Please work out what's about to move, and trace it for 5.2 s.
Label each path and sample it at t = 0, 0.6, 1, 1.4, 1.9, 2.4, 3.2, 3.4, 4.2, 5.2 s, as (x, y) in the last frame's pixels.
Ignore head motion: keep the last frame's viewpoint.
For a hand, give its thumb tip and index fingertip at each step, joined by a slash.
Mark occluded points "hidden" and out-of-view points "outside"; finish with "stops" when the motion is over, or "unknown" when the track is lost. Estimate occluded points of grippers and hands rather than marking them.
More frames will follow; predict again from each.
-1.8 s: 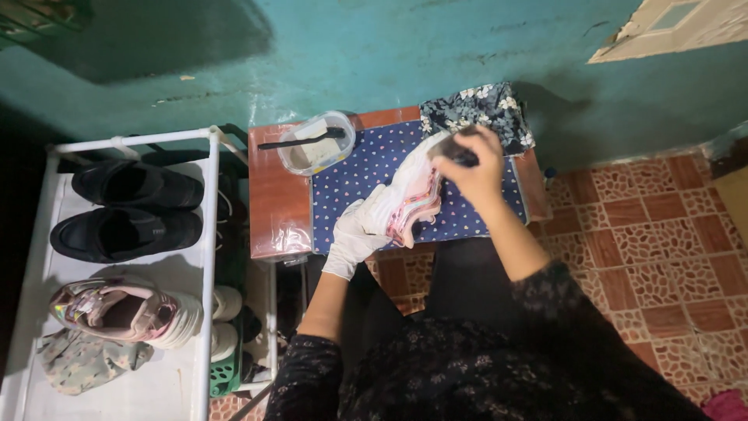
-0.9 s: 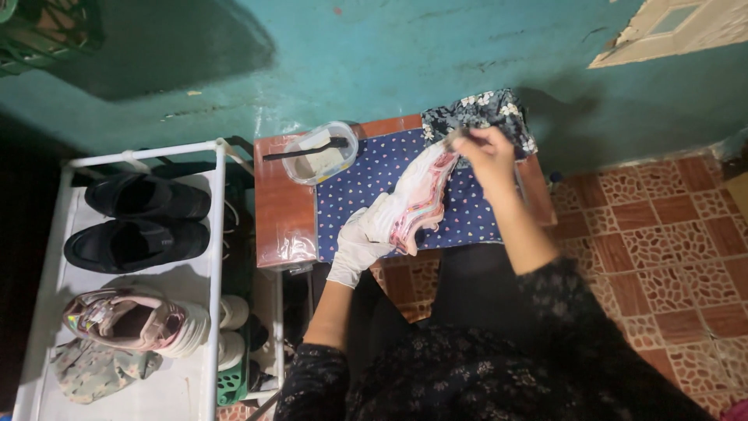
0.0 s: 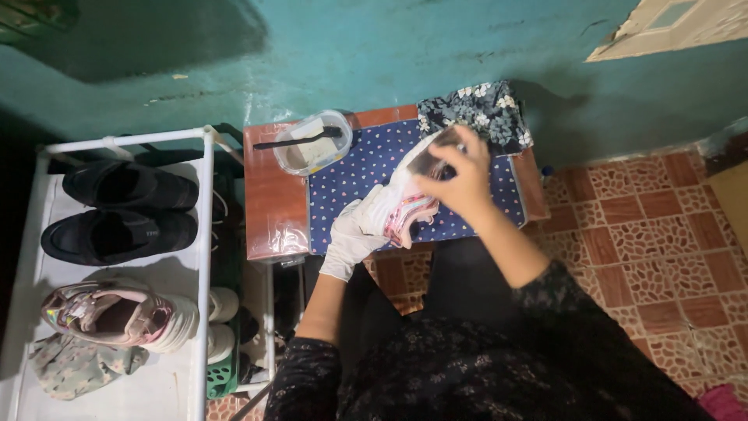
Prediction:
pink and white sneaker: (407, 189) (406, 192) (406, 194) (407, 192) (426, 198) (433, 201) stops
dark block scrub brush: (434, 156) (445, 136) (446, 142) (448, 140) (522, 121) (518, 138) (518, 135) (518, 134) (527, 153) (516, 142)
left hand: (399, 243)/(379, 190) (401, 243)/(380, 190) (402, 239)/(381, 187) (402, 237)/(383, 186) (396, 241)/(387, 195) (399, 236)/(398, 207) (397, 238)/(398, 211) (395, 241)/(399, 213) stops
right hand: (416, 178)/(431, 150) (427, 151)/(447, 131) (427, 158)/(444, 137) (430, 153)/(449, 132) (518, 113)/(545, 109) (527, 132)/(554, 112) (543, 125)/(524, 123) (551, 124)/(523, 137) (563, 160)/(532, 125) (520, 142)/(529, 122)

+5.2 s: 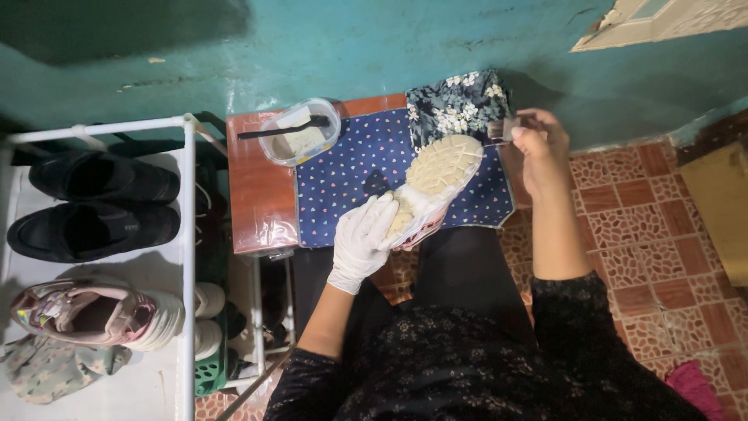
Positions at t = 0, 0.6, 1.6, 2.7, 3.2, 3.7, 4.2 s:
pink and white sneaker: (430, 192) (431, 192) (430, 191) (426, 189) (426, 187) (406, 176) (404, 175)
dark block scrub brush: (507, 129) (518, 121) (502, 132) (477, 163) (526, 154) (451, 143) (449, 133)
left hand: (397, 234)/(395, 205) (395, 233)/(396, 207) (398, 232)/(396, 206) (399, 227)/(400, 200) (394, 226)/(394, 198) (388, 218)/(370, 176) (386, 219)/(366, 180)
right hand: (512, 128)/(520, 109) (499, 150)/(523, 117) (489, 167)/(503, 132) (458, 195)/(470, 166) (527, 184)/(544, 144) (447, 163)/(468, 134) (427, 157)/(448, 134)

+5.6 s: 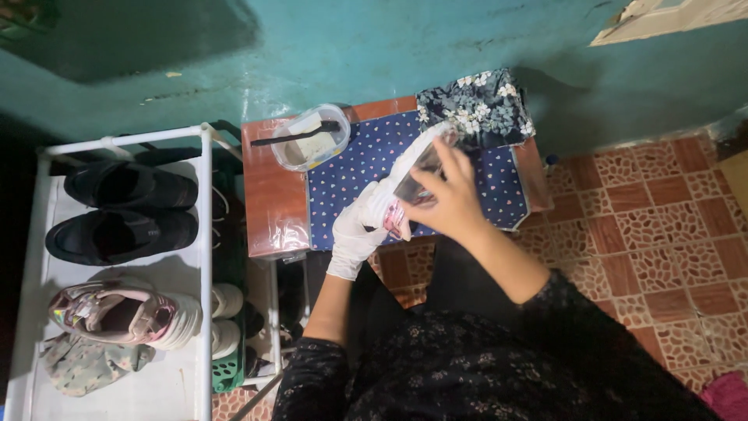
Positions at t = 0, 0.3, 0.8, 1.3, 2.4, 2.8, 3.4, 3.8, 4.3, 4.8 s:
dark block scrub brush: (423, 172) (424, 175) (447, 148) (439, 150) (450, 143) (458, 137) (445, 142) (453, 136) (451, 139) (444, 141)
right hand: (401, 200)/(410, 172) (404, 204)/(413, 176) (424, 170)/(441, 141) (420, 173)/(433, 144) (431, 164)/(450, 132) (433, 155)/(455, 125) (427, 166)/(445, 133) (436, 154)/(456, 123) (435, 159)/(452, 129) (425, 163)/(444, 132)

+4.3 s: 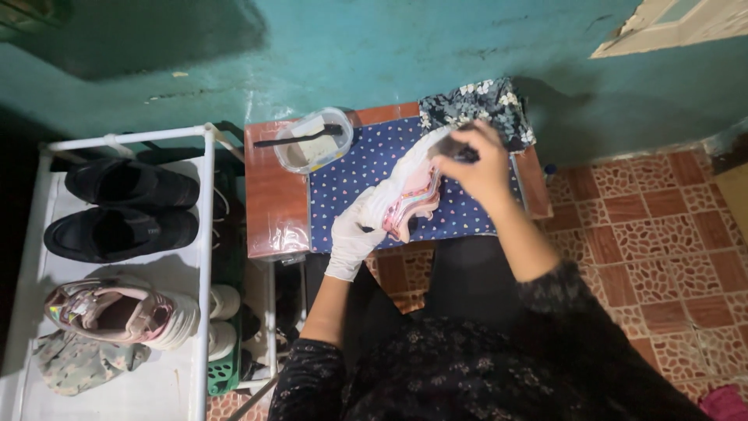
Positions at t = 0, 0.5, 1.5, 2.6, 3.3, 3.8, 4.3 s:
dark block scrub brush: (453, 145) (447, 146) (461, 127) (444, 150) (442, 152) (433, 167) (411, 198)
right hand: (437, 164)/(455, 136) (428, 168)/(447, 138) (446, 140)/(465, 119) (427, 171)/(443, 143) (425, 177)/(441, 147) (413, 195)/(426, 162) (388, 225)/(400, 195)

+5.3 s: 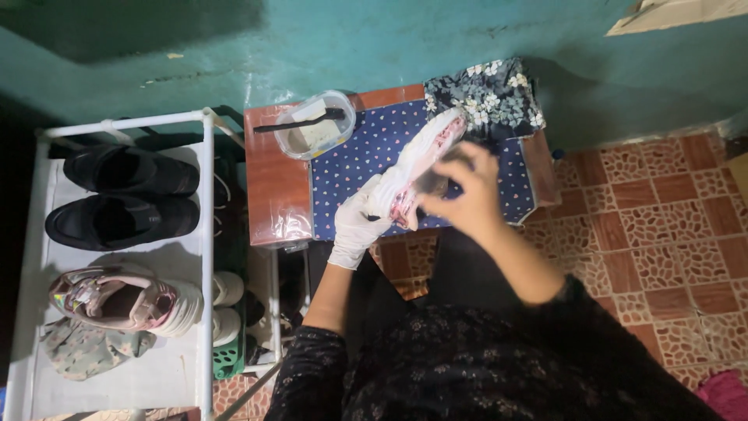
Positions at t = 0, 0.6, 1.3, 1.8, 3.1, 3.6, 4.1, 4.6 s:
dark block scrub brush: (439, 175) (441, 177) (430, 181) (411, 188) (390, 191) (429, 167) (439, 168) (424, 196)
right hand: (419, 199)/(434, 169) (426, 198)/(442, 167) (412, 209)/(420, 176) (391, 214)/(400, 184) (375, 223)/(379, 190) (409, 195)/(419, 161) (418, 195)/(431, 162) (414, 232)/(418, 197)

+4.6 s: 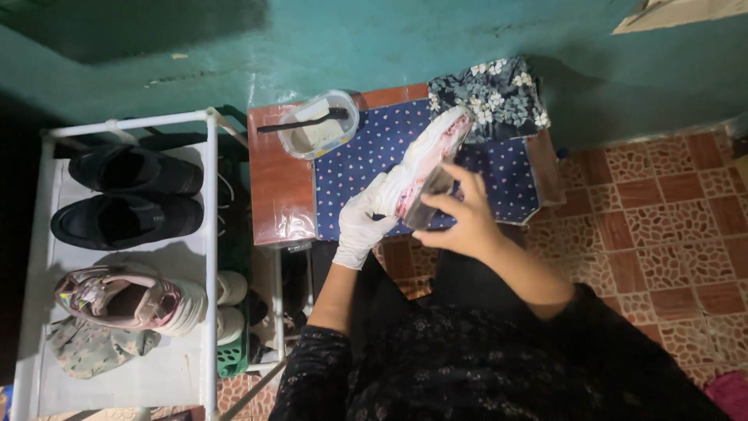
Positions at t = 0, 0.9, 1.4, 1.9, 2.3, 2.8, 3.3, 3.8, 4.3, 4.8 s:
dark block scrub brush: (428, 196) (492, 122) (454, 153) (482, 136) (461, 156) (486, 143) (460, 160) (477, 148) (482, 141) (464, 135)
right hand: (417, 233)/(422, 198) (468, 131)/(504, 104) (439, 183)/(467, 127) (459, 150)/(498, 113) (443, 185)/(479, 135) (465, 159)/(507, 122) (442, 188)/(480, 139) (455, 169)/(501, 128) (456, 158)/(502, 116) (445, 160)/(489, 107)

